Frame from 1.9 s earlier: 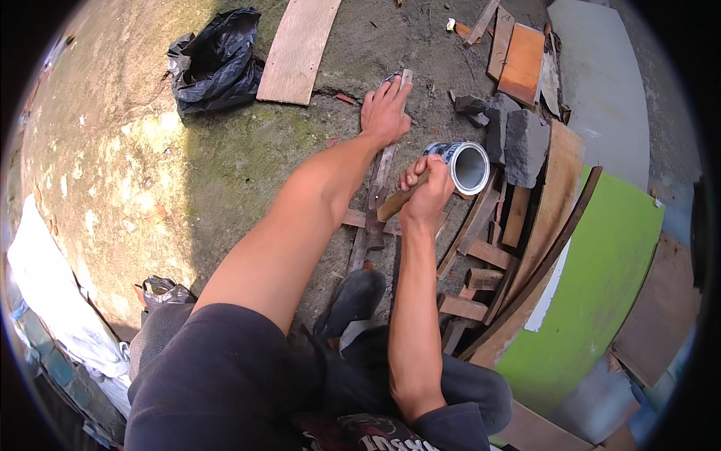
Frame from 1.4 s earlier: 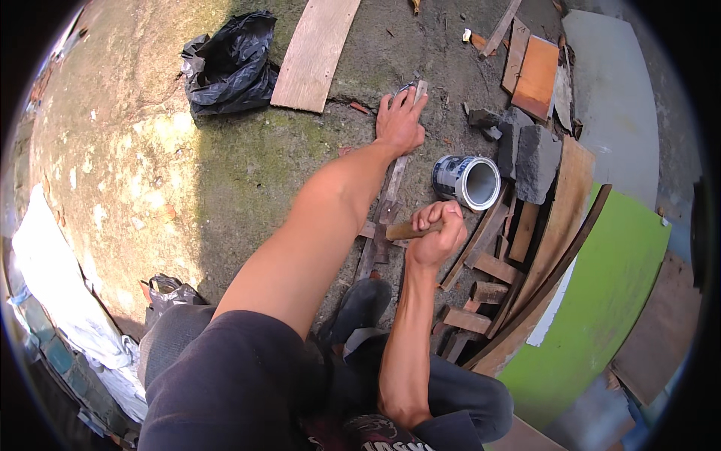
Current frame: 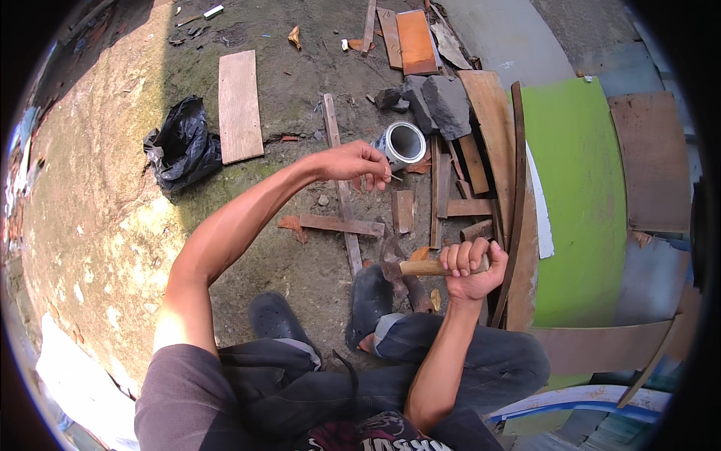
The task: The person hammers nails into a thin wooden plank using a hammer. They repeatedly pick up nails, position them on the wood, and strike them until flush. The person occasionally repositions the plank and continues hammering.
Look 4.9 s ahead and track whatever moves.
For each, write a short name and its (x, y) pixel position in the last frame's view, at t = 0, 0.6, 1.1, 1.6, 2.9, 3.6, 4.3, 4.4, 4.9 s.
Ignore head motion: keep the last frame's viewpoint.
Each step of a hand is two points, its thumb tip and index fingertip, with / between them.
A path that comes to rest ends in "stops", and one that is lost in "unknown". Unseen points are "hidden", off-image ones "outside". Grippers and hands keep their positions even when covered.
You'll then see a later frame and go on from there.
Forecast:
claw hammer with wooden handle: (419, 267) (416, 266) (399, 218) (361, 172) (354, 157) (351, 158) (349, 158) (349, 156) (345, 194)
short wooden slat: (340, 225) (340, 225) (337, 222) (331, 193) (336, 186) (336, 188) (336, 187) (335, 186) (327, 190)
left hand: (385, 171)/(381, 181) (320, 132)/(308, 132) (331, 230)/(322, 212) (334, 203)/(318, 190) (326, 192)/(324, 191) (325, 200)/(326, 196) (326, 199)/(326, 197) (323, 198)/(324, 196) (313, 196)/(313, 195)
right hand: (499, 242)/(480, 268) (484, 244)/(466, 268) (449, 169)/(438, 193) (378, 104)/(377, 123) (360, 88)/(360, 104) (358, 99)/(360, 112) (355, 100)/(356, 112) (354, 101)/(355, 113) (374, 150)/(372, 164)

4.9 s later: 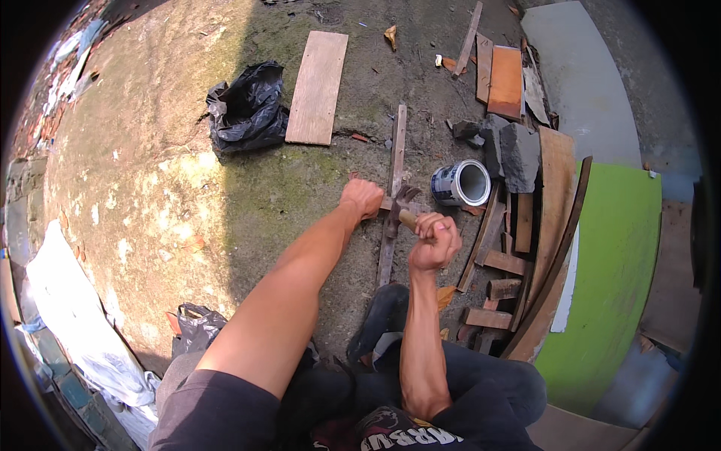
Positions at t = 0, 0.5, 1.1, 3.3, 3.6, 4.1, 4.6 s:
claw hammer with wooden handle: (407, 218) (467, 239) (465, 266) (485, 260) (465, 231) (435, 174) (427, 153)
short wooden slat: (386, 203) (389, 192) (375, 188) (396, 204) (396, 185) (390, 178) (391, 175)
left hand: (369, 202)/(369, 201) (376, 206)/(370, 183) (439, 218)/(431, 222) (408, 214)/(401, 189) (408, 203)/(396, 170) (394, 196)/(390, 165) (392, 188)/(385, 171)
right hand: (450, 186)/(443, 198) (543, 254)/(523, 265) (549, 286)/(526, 297) (548, 230)/(533, 253) (515, 187)/(502, 211) (462, 114)/(461, 131) (434, 88)/(436, 98)

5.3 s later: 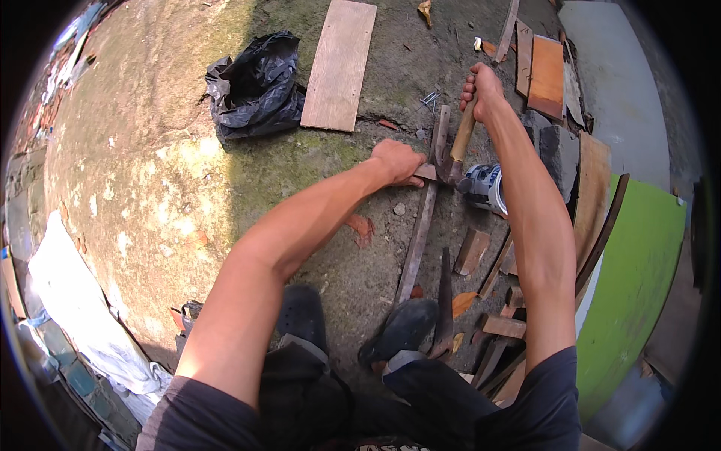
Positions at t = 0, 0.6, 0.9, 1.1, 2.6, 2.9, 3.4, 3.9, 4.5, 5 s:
claw hammer with wooden handle: (461, 141) (460, 149) (462, 162) (464, 172) (484, 297) (488, 286) (502, 169) (472, 126) (466, 114) (462, 117)
short wooden slat: (419, 170) (422, 171) (422, 171) (423, 169) (417, 162) (422, 165) (423, 145) stops
left hand: (421, 186)/(412, 166) (400, 178)/(400, 173) (399, 177)/(399, 172) (401, 175)/(402, 170) (435, 122)/(417, 109) (405, 171)/(397, 146) (421, 157)/(406, 136) (423, 159)/(411, 139) (425, 162)/(413, 142) (421, 149)/(413, 139)
right hand: (473, 69)/(474, 79) (483, 75)/(479, 84) (505, 100)/(497, 111) (518, 135)/(506, 146) (550, 310)/(528, 321) (557, 289)/(537, 303) (558, 123)/(552, 143) (487, 63)/(487, 68) (475, 49)/(475, 57) (481, 47)/(478, 57)

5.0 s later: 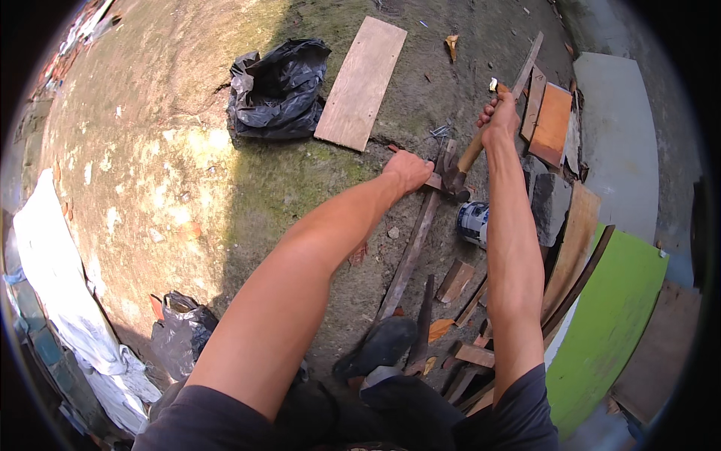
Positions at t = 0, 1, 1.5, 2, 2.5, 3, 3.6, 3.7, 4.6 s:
claw hammer with wooden handle: (469, 156) (479, 264) (477, 302) (462, 331) (513, 361) (515, 383) (471, 382) (469, 379) (476, 380)
long thin wooden plank: (420, 231) (420, 231) (420, 231) (420, 231) (420, 231) (420, 231) (379, 271) (375, 266) (369, 228)
short wooden slat: (430, 178) (436, 187) (437, 185) (437, 185) (423, 179) (417, 188) (392, 235) (387, 231) (373, 188)
small metal nail: hidden hidden (459, 254) (435, 128) hidden hidden hidden hidden hidden
left hand: (424, 179)/(417, 168) (423, 187)/(428, 170) (467, 252)/(449, 256) (435, 132)/(423, 119) (443, 202)/(453, 180) (433, 234)/(428, 208) (368, 280)/(391, 264) (366, 272)/(386, 257) (359, 221)/(373, 201)
right hand: (500, 93)/(495, 102) (548, 291)/(530, 297) (544, 330)/(522, 336) (516, 339)/(496, 348) (570, 366)/(549, 376) (570, 364)/(550, 381) (497, 348)/(485, 370) (492, 349)/(481, 368) (498, 352)/(487, 369)

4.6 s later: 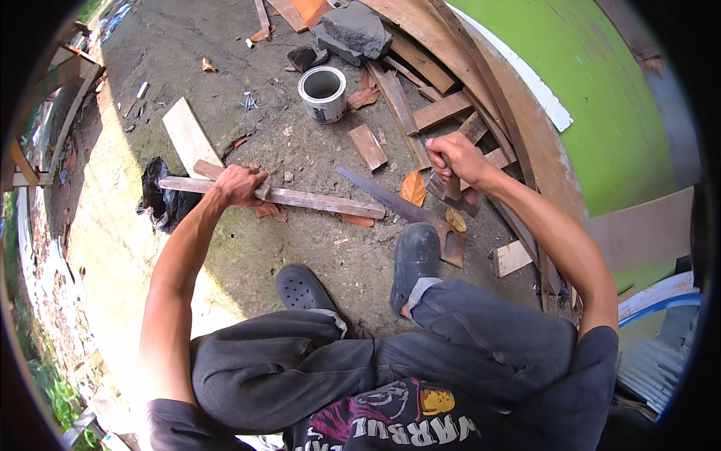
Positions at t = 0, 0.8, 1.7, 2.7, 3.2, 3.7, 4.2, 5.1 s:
claw hammer with wooden handle: (453, 185) (379, 157) (367, 175) (371, 182) (368, 177) (360, 170) (361, 182) (374, 207)
long thin wooden plank: (274, 195) (267, 238) (284, 228) (265, 229) (266, 232) (260, 223) (273, 216) (251, 229)
short wooden slat: (229, 178) (215, 259) (245, 243) (270, 222) (273, 225) (270, 219) (271, 215) (298, 243)
left hand: (262, 199)/(254, 181) (253, 258)/(238, 244) (286, 238)/(271, 224) (302, 219)/(294, 207) (312, 224)/(299, 208) (304, 212)/(290, 196) (315, 203)/(302, 186) (303, 201)/(289, 183)
right hand: (427, 142)/(446, 164) (342, 121)/(366, 136) (327, 142)/(352, 154) (344, 139)/(359, 157) (341, 132)/(357, 150) (337, 109)/(354, 130) (340, 129)/(356, 150) (389, 204)/(394, 201)

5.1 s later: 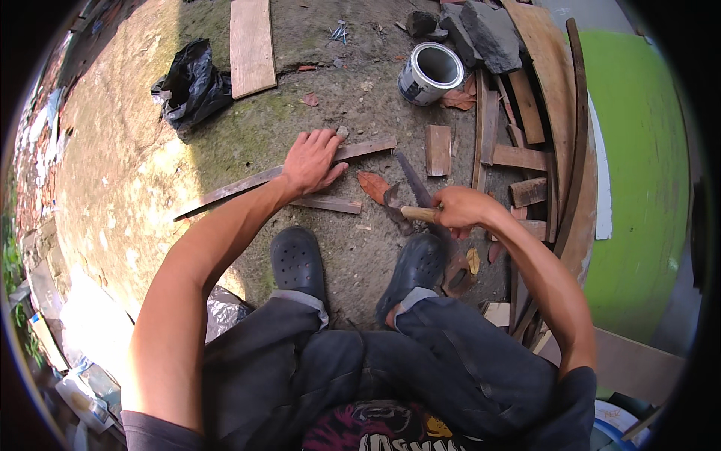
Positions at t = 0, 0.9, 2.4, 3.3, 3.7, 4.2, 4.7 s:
claw hammer with wooden handle: (417, 213) (417, 131) (410, 147) (407, 178) (415, 165) (432, 151) (427, 156)
left hand: (346, 166)/(340, 139) (332, 170)/(336, 151) (344, 173)/(345, 153) (351, 163)/(349, 139) (347, 164)/(342, 149) (348, 157)/(348, 133) (351, 154)/(349, 131)
right hand: (435, 221)/(439, 217) (399, 154)/(412, 149) (402, 170)/(408, 166) (402, 197)/(411, 192) (402, 182)/(408, 180) (409, 172)/(416, 170) (406, 174)/(414, 172)

